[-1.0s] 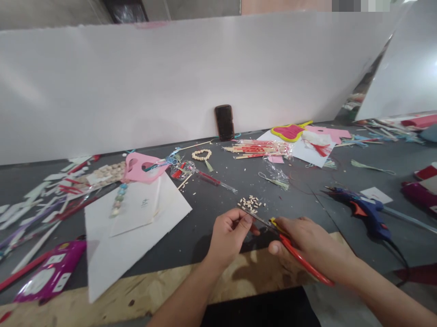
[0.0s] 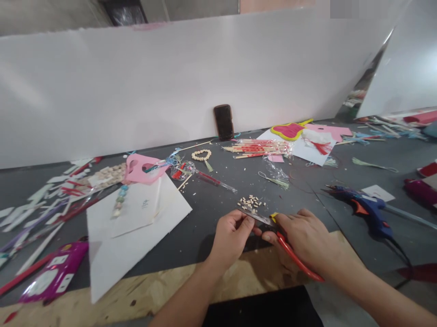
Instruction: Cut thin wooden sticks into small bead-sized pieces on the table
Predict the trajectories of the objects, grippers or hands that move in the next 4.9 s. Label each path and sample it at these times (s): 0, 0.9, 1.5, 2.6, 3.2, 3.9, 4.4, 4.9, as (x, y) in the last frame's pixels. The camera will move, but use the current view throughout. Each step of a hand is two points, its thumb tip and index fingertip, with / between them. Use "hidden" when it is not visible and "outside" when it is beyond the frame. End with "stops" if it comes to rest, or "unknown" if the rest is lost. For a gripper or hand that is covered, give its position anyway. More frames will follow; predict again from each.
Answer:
scissors with red and yellow handles: (279, 232) (277, 234) (275, 227) (282, 233) (286, 230) (275, 222) (276, 221) (277, 226)
left hand: (254, 215)/(258, 227) (250, 213)/(253, 223) (256, 216)/(255, 223) (251, 214)/(255, 228) (252, 214)/(255, 227) (255, 214)/(258, 220) (253, 212)/(250, 214) (255, 213)/(256, 221)
right hand: (267, 229)/(281, 232) (265, 232)/(279, 238) (268, 232)/(279, 229) (264, 231)/(283, 244) (265, 232)/(291, 250) (262, 223)/(280, 220) (267, 232)/(281, 220) (267, 229)/(282, 226)

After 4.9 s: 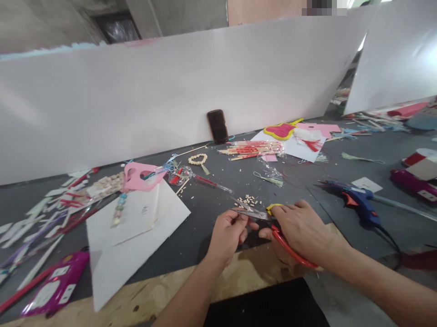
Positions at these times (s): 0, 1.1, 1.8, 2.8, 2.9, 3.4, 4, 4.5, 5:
scissors with red and yellow handles: (272, 222) (274, 223) (278, 230) (273, 208) (272, 209) (272, 216) (272, 196) (258, 208) (259, 207)
left hand: (250, 211)/(251, 219) (250, 211)/(252, 220) (252, 213)/(253, 223) (232, 208)/(236, 204) (228, 207)/(231, 201) (249, 206)/(254, 208) (235, 190)/(232, 192) (244, 199)/(239, 203) (242, 199)/(237, 204)
right hand: (263, 226)/(277, 222) (265, 232)/(275, 220) (264, 226)/(279, 228) (266, 209)/(279, 206) (264, 210)/(278, 207) (265, 224)/(279, 210) (264, 197)/(268, 189) (256, 213)/(257, 197) (255, 211)/(259, 198)

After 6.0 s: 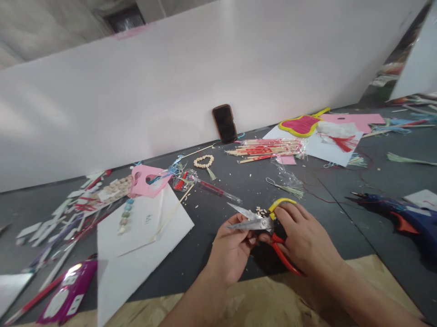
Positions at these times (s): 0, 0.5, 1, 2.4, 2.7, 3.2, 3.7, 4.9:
scissors with red and yellow handles: (271, 226) (275, 221) (272, 225) (312, 202) (304, 210) (274, 225) (272, 226) (290, 214)
left hand: (253, 223)/(247, 227) (249, 218)/(246, 223) (252, 220)/(245, 226) (250, 223)/(258, 225) (249, 222)/(254, 225) (245, 223)/(231, 208) (244, 220)/(232, 201) (246, 226)/(250, 219)
right hand: (271, 233)/(271, 214) (273, 227)/(279, 216) (266, 235)/(272, 215) (293, 206)/(299, 216) (285, 210)/(290, 213) (271, 232)/(275, 219) (268, 233)/(274, 218) (276, 215)/(296, 222)

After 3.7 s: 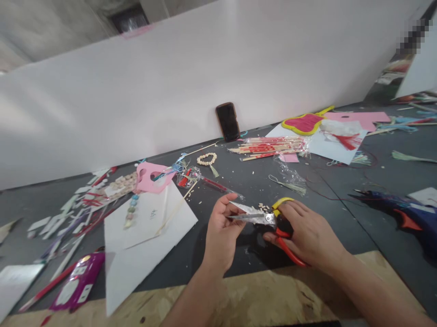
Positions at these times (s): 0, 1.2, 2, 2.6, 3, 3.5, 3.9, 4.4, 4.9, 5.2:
scissors with red and yellow handles: (274, 222) (293, 210) (288, 211) (277, 219) (274, 220) (275, 222) (280, 218) (294, 208) stops
left hand: (247, 216)/(236, 196) (249, 222)/(253, 215) (254, 223)/(257, 221) (247, 210)/(246, 212) (246, 211)/(243, 218) (247, 211)/(244, 218) (245, 209)/(246, 214) (250, 221)/(257, 221) (254, 215)/(261, 215) (257, 214)/(257, 217)
right hand: (270, 228)/(276, 214) (278, 211)/(299, 218) (277, 213)/(296, 221) (271, 228)/(278, 216) (270, 227)/(275, 216) (279, 226)/(280, 220) (277, 222)/(285, 222) (281, 211)/(300, 219) stops

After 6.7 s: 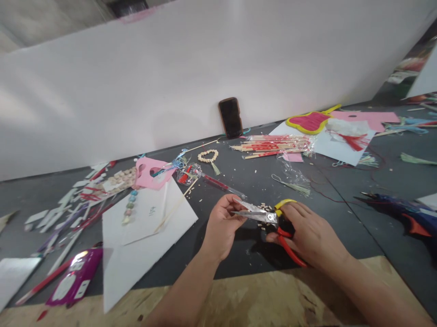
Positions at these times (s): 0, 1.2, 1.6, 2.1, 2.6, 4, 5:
scissors with red and yellow handles: (276, 221) (298, 206) (293, 211) (292, 211) (279, 221) (289, 212) (288, 212)
left hand: (250, 216)/(240, 203) (244, 220)/(256, 217) (249, 214)/(253, 213) (247, 207)/(248, 204) (250, 210)/(241, 198) (248, 213)/(245, 208) (242, 209)/(247, 209)
right hand: (272, 228)/(279, 217) (286, 209)/(301, 216) (280, 215)/(300, 221) (279, 217)/(295, 220) (272, 230)/(281, 220) (278, 215)/(292, 220) (278, 215)/(293, 220)

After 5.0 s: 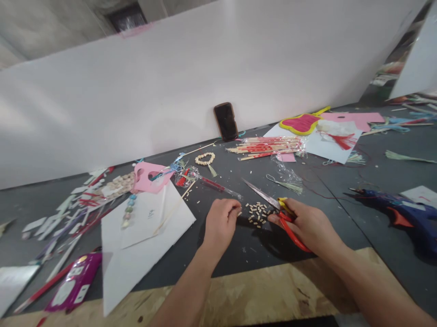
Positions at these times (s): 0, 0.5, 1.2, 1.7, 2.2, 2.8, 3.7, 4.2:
scissors with red and yellow handles: (281, 209) (270, 217) (270, 218) (271, 219) (289, 203) (294, 200) (290, 203) (274, 215)
left hand: (237, 208)/(242, 208) (244, 211)/(234, 206) (245, 210)/(235, 209) (244, 210)/(234, 208) (250, 218)/(258, 219) (261, 208)/(264, 209) (254, 205)/(259, 208) (246, 204)/(240, 201)
right hand: (271, 212)/(286, 216) (266, 226)/(274, 214) (267, 224)/(275, 218) (273, 222)/(281, 224) (276, 207)/(293, 213) (281, 206)/(300, 214) (277, 207)/(298, 214) (270, 223)/(279, 212)

